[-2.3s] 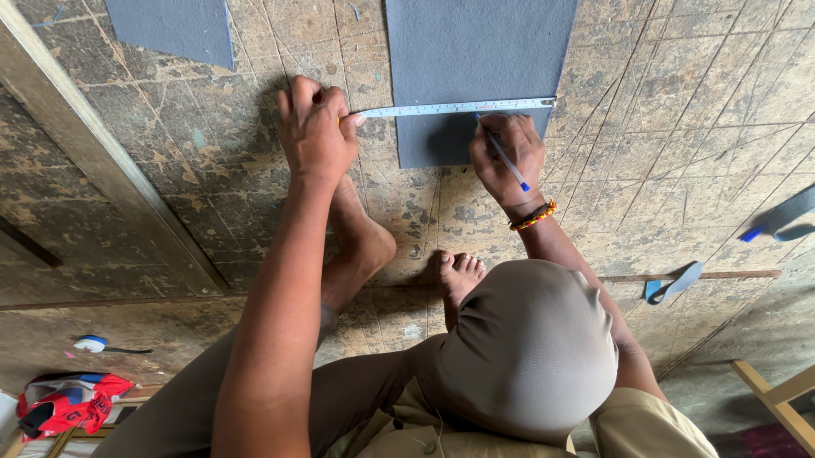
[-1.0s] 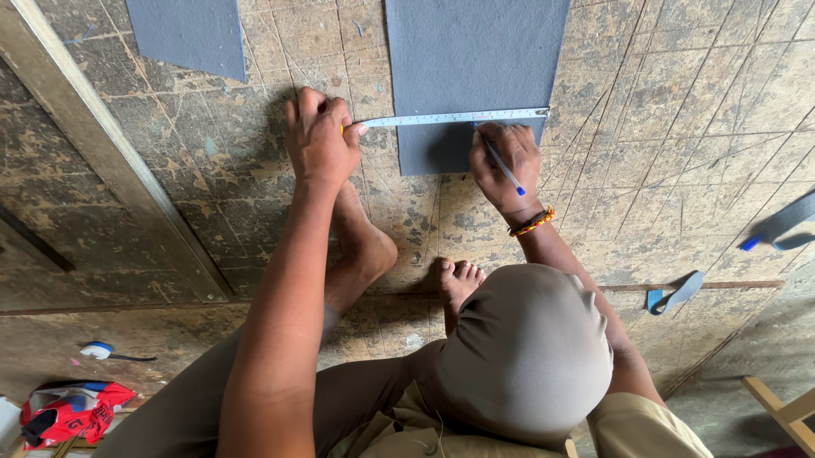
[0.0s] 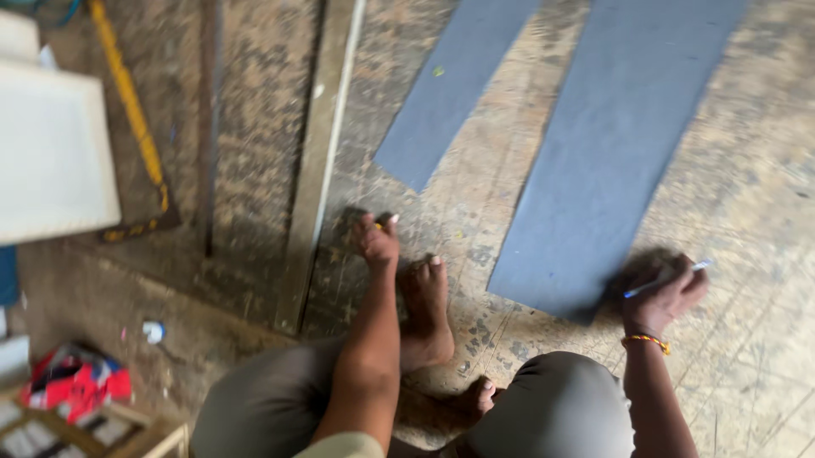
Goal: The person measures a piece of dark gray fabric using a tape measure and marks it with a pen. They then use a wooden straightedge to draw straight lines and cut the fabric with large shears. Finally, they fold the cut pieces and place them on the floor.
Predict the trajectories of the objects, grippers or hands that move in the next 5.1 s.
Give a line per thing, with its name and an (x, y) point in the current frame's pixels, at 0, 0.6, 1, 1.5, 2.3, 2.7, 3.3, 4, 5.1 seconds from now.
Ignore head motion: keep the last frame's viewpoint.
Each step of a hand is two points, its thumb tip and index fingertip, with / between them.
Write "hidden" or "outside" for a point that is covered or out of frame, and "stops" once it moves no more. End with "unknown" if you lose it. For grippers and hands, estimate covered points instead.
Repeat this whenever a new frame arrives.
blue ballpoint pen: (665, 280) (662, 279) (760, 331) (744, 429) (551, 323) (510, 360) (510, 350) (507, 357) (513, 353)
brown wooden straightedge: (210, 121) (215, 79) (217, 58) (190, 39) (573, 157) (561, 176) (559, 173) (558, 181) (559, 182)
left hand: (394, 221)/(370, 215) (217, 114)/(203, 109) (230, 171)/(209, 161) (194, 156)/(168, 153) (592, 220)/(571, 188) (566, 231)/(544, 184) (561, 214)/(546, 168) (559, 221)/(544, 172) (569, 217)/(547, 161)
right hand: (662, 270)/(682, 261) (680, 260)/(689, 255) (715, 331)/(725, 329) (711, 400)/(719, 402) (521, 315)/(570, 292) (498, 351)/(531, 337) (499, 335)/(529, 326) stops

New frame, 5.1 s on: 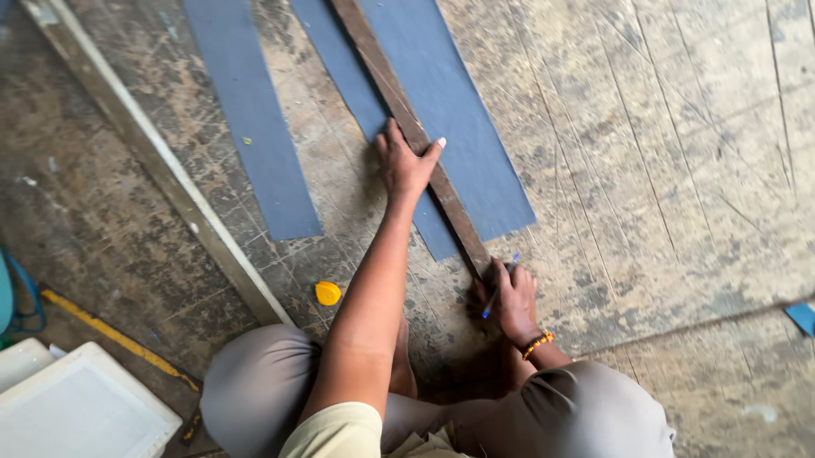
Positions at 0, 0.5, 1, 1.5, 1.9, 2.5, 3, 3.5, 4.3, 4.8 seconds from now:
blue ballpoint pen: (500, 288) (501, 287) (501, 287) (501, 285) (514, 237) outside (444, 93) (479, 213) (496, 259) (565, 151)
brown wooden straightedge: (407, 125) (404, 119) (407, 122) (414, 139) (408, 113) (398, 89) (407, 103) (426, 137) (428, 143) (474, 116)
left hand: (440, 144)/(385, 118) (439, 144)/(389, 116) (442, 146)/(386, 118) (430, 168)/(399, 89) (429, 166)/(405, 94) (410, 145)/(410, 99) (433, 171)/(411, 99) (434, 167)/(408, 95) (435, 165)/(405, 92) (403, 12)/(384, 35)
right hand: (480, 284)/(494, 258) (481, 283)/(496, 257) (481, 286)/(496, 259) (479, 282)/(497, 257) (499, 221)/(497, 199) outside (424, 92)/(420, 81) (473, 214)/(466, 198) (488, 267)/(488, 245) (594, 273)/(593, 252)

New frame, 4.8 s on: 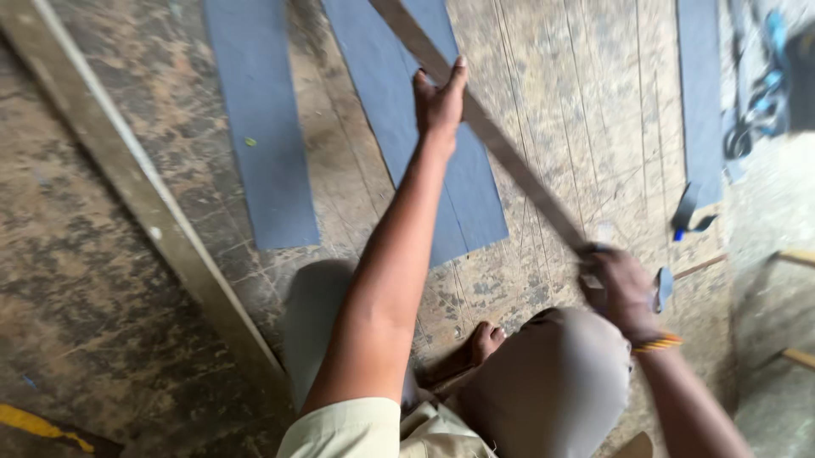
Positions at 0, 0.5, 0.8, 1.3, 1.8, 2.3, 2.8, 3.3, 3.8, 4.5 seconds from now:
blue ballpoint pen: (559, 179) (673, 60) outside outside outside outside (369, 3) outside outside outside
brown wooden straightedge: (503, 150) (513, 63) outside outside outside outside outside outside outside outside
left hand: (462, 62)/(417, 70) (346, 44)/(325, 70) (315, 47)/(292, 78) (321, 63)/(293, 93) (332, 47)/(296, 89) (406, 11)/(336, 19) (397, 14)/(340, 26) (414, 18)/(339, 37) (415, 15)/(339, 42) (434, 27)/outside
right hand: (580, 268)/(581, 253) (675, 73)/(663, 54) outside outside outside outside (384, 6)/(370, 10) outside outside outside

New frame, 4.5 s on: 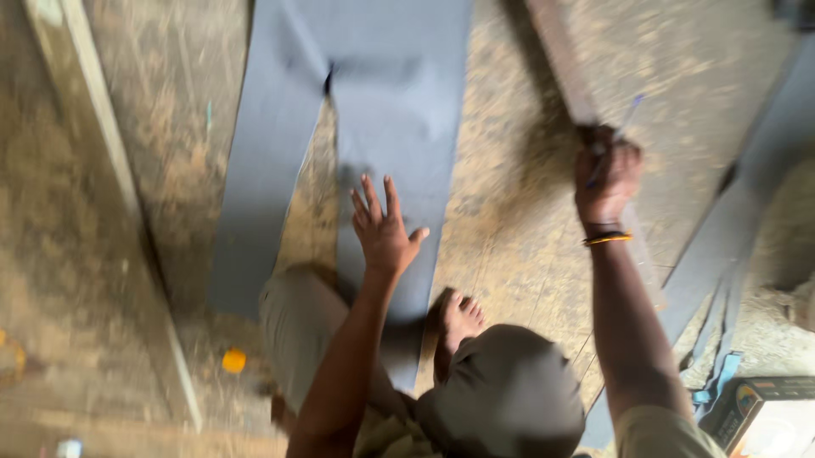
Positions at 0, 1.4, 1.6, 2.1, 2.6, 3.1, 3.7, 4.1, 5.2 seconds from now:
blue ballpoint pen: (616, 137) (692, 148) stops
brown wooden straightedge: (583, 114) (549, 93) stops
large brass-handled shears: hidden (690, 60) (586, 177) (536, 216) (511, 205) (507, 203) (508, 204) (507, 201) (474, 195)
left hand: (425, 229)/(382, 178) (442, 207)/(433, 132) (457, 211)/(426, 145) (432, 238)/(382, 215) (430, 234)/(382, 211) (431, 234)/(383, 212) (431, 232)/(383, 211) (432, 232)/(385, 212) (424, 241)/(372, 221)
right hand: (585, 150)/(598, 134) (682, 3)/(680, 26) (611, 208)/(589, 213) (568, 248)/(584, 250) (541, 233)/(555, 232) (536, 229)/(549, 228) (536, 231)/(552, 229) (532, 228)/(557, 223) (499, 221)/(522, 217)

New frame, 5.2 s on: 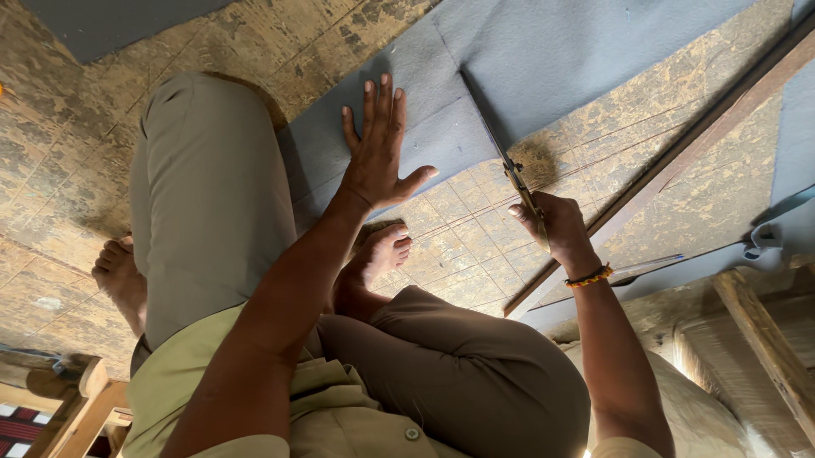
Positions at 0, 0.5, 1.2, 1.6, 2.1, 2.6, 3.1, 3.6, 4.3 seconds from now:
large brass-handled shears: (508, 164) (493, 140) (482, 119) (499, 120) (491, 249) (385, 390) (206, 319) (180, 279) (195, 267)
gray rectangular fabric piece: (382, 134) (382, 134) (382, 134) (382, 134) (382, 134) (382, 134) (382, 134) (382, 134) (273, 209)
left hand: (436, 169)/(398, 92) (438, 169)/(401, 94) (438, 169)/(400, 92) (440, 171)/(402, 90) (409, 160)/(415, 81) (265, 96)/outside (236, 80)/outside (182, 243)/(188, 239) (216, 242)/(207, 243)
right hand: (513, 209)/(526, 219) (502, 185)/(516, 196) (487, 162)/(507, 177) (496, 165)/(498, 171) (463, 288)/(457, 296) (361, 416)/(359, 409) (172, 344)/(186, 325) (146, 307)/(152, 299) (163, 291)/(157, 291)

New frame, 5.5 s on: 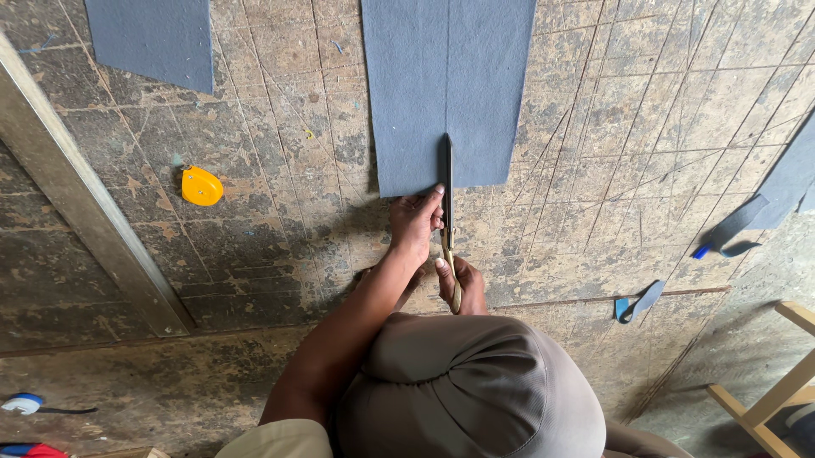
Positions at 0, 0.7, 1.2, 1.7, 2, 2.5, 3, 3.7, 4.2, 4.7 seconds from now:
large brass-handled shears: (448, 232) (449, 195) (451, 169) (453, 141) (453, 128) (454, 121) (453, 87) (458, 42) (453, 1) outside
gray rectangular fabric piece: (446, 87) (446, 65) (445, 49) (444, 27) (443, 25) (444, 21) (444, 10) outside outside outside
left hand: (441, 189)/(439, 196) (439, 193)/(439, 200) (434, 192)/(435, 199) (435, 189)/(436, 199) (435, 189)/(437, 198) (436, 190)/(438, 196) (439, 191)/(439, 199) (442, 192)/(440, 166) (432, 198)/(443, 159) (434, 195)/(445, 157)
right hand: (439, 261)/(439, 274) (446, 234)/(444, 251) (446, 210)/(443, 228) (450, 182)/(440, 201) (452, 171)/(443, 194) (449, 164)/(448, 193) (448, 130)/(450, 162) (456, 89)/(453, 132) (449, 52)/(443, 98) (449, 14)/(447, 71)

